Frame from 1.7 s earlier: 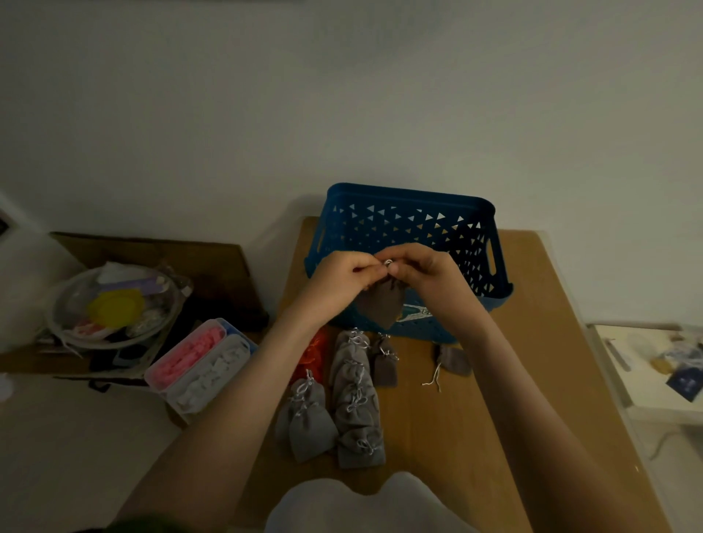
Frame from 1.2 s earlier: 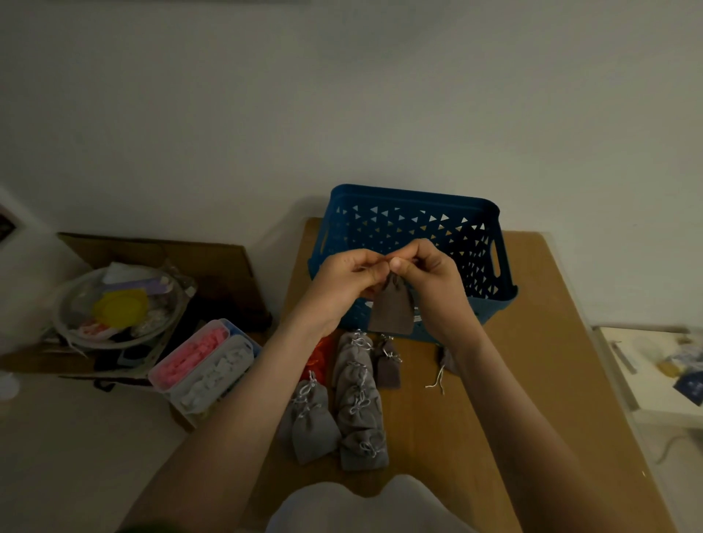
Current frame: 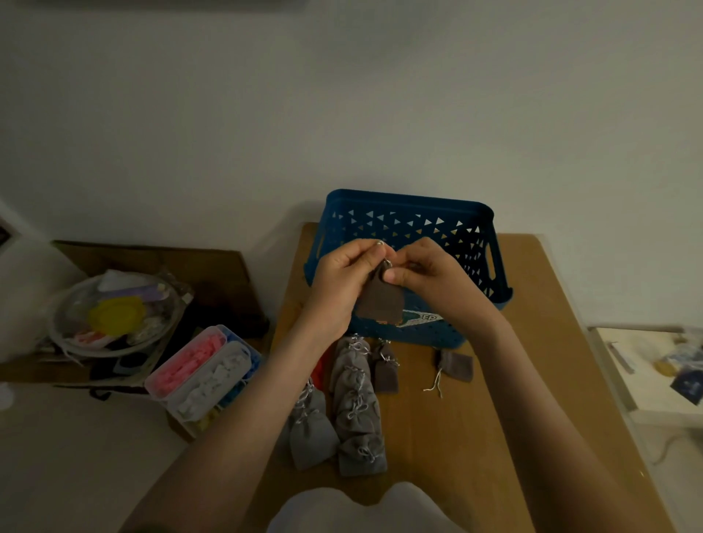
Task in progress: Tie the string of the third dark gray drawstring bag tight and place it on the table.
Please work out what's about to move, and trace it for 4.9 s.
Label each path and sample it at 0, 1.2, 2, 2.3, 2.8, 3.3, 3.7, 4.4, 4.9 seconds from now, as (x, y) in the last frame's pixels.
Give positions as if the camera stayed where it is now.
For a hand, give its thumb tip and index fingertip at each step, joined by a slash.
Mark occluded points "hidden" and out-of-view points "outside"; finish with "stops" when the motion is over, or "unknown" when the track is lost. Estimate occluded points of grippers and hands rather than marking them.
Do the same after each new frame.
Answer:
dark gray drawstring bag: (381, 298) (380, 301) (377, 294) (381, 291) (385, 310) (392, 298) (388, 297) (388, 282) (393, 285)
left hand: (380, 245)/(393, 250) (372, 251)/(381, 255) (377, 255)/(378, 258) (382, 262)/(382, 264) (388, 270)/(394, 278) (394, 246)/(394, 249) (386, 244)/(390, 251) (388, 244)/(392, 249) (396, 247)/(399, 249)
right hand: (380, 273)/(384, 272) (384, 260)/(381, 256) (386, 263)/(375, 261) (389, 262)/(380, 272) (395, 263)/(392, 269) (399, 256)/(386, 267) (394, 258)/(382, 265) (399, 255)/(400, 266) (405, 263)/(408, 268)

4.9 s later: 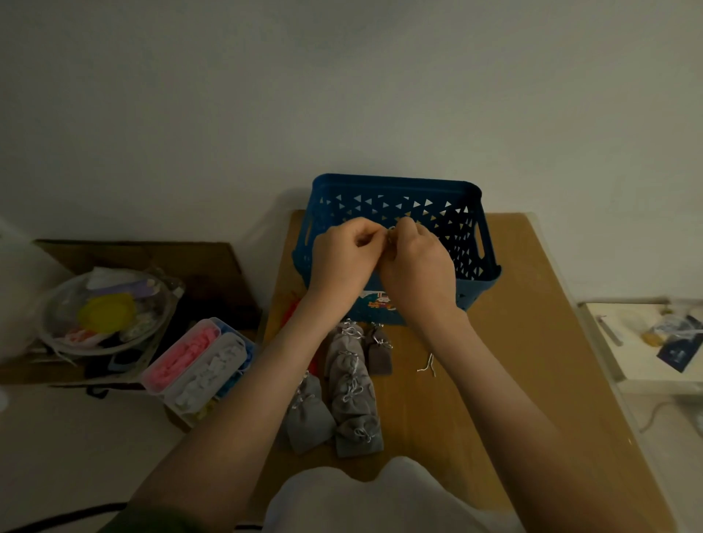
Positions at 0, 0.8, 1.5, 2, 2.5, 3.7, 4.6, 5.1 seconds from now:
dark gray drawstring bag: (380, 266) (388, 271) (386, 276) (379, 274) (383, 276) (391, 286) (394, 271) (372, 272)
left hand: (383, 227)/(385, 230) (382, 222)/(393, 219) (386, 226)/(394, 225) (376, 227)/(385, 227) (379, 236)/(382, 233) (378, 246)/(380, 246) (380, 227)/(378, 224) (376, 226)/(365, 225)
right hand: (392, 244)/(395, 248) (391, 230)/(384, 243) (391, 234)/(387, 243) (379, 238)/(376, 245) (387, 240)/(382, 250) (383, 241)/(380, 250) (388, 234)/(381, 237) (390, 232)/(385, 239)

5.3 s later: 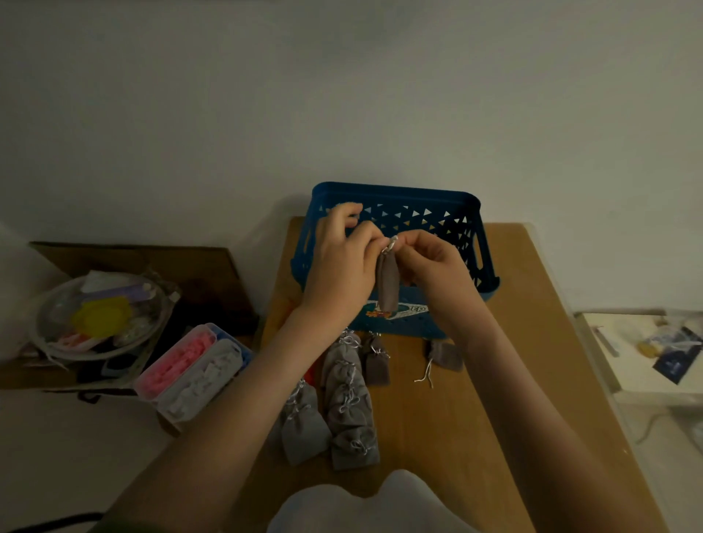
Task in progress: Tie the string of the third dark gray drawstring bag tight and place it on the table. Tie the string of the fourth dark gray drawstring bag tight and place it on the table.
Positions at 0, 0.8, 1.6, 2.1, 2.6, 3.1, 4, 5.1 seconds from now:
dark gray drawstring bag: (387, 282) (387, 287) (388, 389) stops
dark gray drawstring bag: (445, 355) (445, 355) (445, 355) (442, 346) (440, 355) (440, 345) (390, 320) (398, 270)
left hand: (381, 239)/(372, 244) (375, 257)/(371, 268) (351, 337)/(346, 340) (381, 348)/(381, 356) (411, 381)/(408, 389) (420, 353)/(422, 378) (377, 289)/(385, 292) (374, 251)/(384, 247)
right hand: (394, 245)/(387, 252) (398, 257)/(394, 264) (395, 386)/(393, 386) (443, 357)/(446, 352) (449, 372)/(448, 356) (438, 371)/(427, 356) (400, 284)/(387, 293) (416, 237)/(407, 252)

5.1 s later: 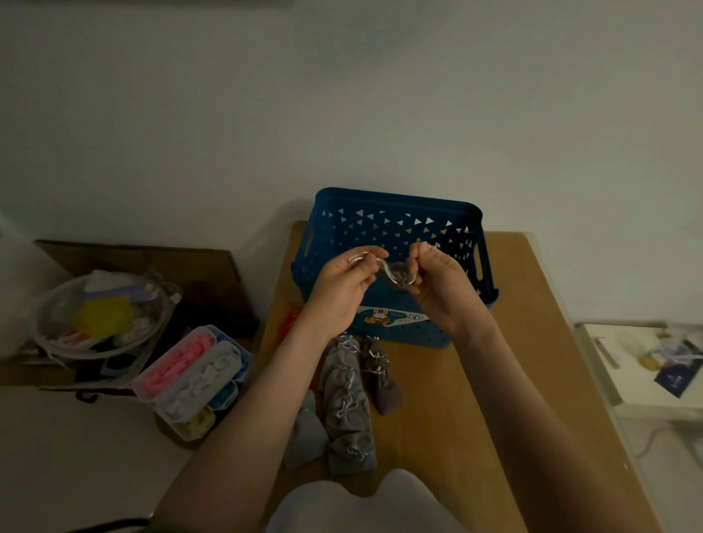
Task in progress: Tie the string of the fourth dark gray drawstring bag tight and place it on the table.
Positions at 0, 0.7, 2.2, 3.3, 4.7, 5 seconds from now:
dark gray drawstring bag: (399, 276) (401, 307) (406, 310) (397, 314) (388, 313) (383, 291)
left hand: (375, 257)/(386, 253) (386, 283)/(392, 297) (385, 273)/(391, 288) (382, 276)/(380, 276) (386, 272)/(380, 271) (355, 260)/(355, 266)
right hand: (417, 244)/(408, 258) (382, 284)/(388, 285) (400, 267)/(398, 274) (384, 274)/(383, 289) (397, 272)/(380, 271) (427, 263)/(420, 276)

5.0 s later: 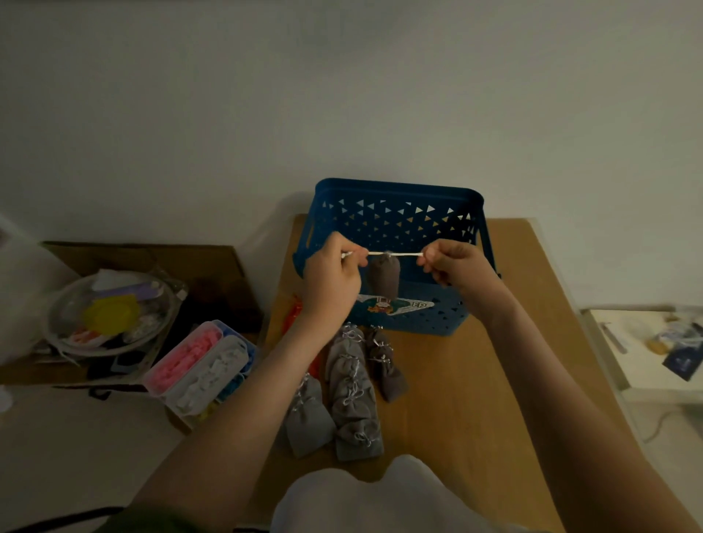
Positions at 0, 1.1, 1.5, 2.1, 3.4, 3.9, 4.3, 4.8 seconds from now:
dark gray drawstring bag: (383, 277) (386, 271) (384, 290) (374, 295) (371, 298) (385, 285) (377, 291) (387, 293)
left hand: (355, 247)/(355, 254) (386, 242)/(383, 242) (384, 259)/(383, 259) (376, 256)/(372, 260) (369, 253)/(375, 254) (373, 248)/(377, 249) (378, 246)/(387, 254) (384, 245)/(374, 235)
right hand: (428, 249)/(421, 262) (393, 251)/(390, 259) (389, 253)/(388, 259) (386, 251)/(384, 258) (379, 259)/(390, 283) (389, 249)/(393, 268) (397, 246)/(406, 272) (395, 258)/(391, 269)

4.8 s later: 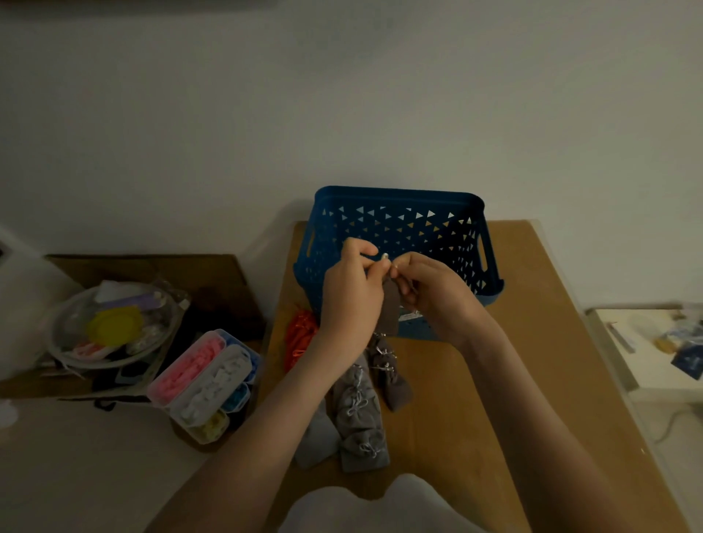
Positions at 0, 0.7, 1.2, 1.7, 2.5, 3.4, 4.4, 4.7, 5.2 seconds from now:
dark gray drawstring bag: (389, 304) (379, 309) (389, 305) (388, 308) (396, 312) (384, 311) (399, 314) (416, 298) (386, 295)
left hand: (384, 256)/(374, 246) (373, 259)/(371, 263) (370, 266)/(378, 270) (375, 266)/(378, 276) (374, 275)/(375, 281) (380, 265)/(392, 268) (380, 282)/(379, 286) (378, 272)/(382, 278) (374, 252)/(376, 256)
right hand: (396, 268)/(392, 279) (392, 269)/(391, 280) (386, 271)/(377, 275) (386, 271)/(375, 269) (383, 278)/(378, 285) (388, 281)/(384, 289) (393, 279)/(389, 288) (411, 263)/(406, 272) (419, 251)/(402, 256)

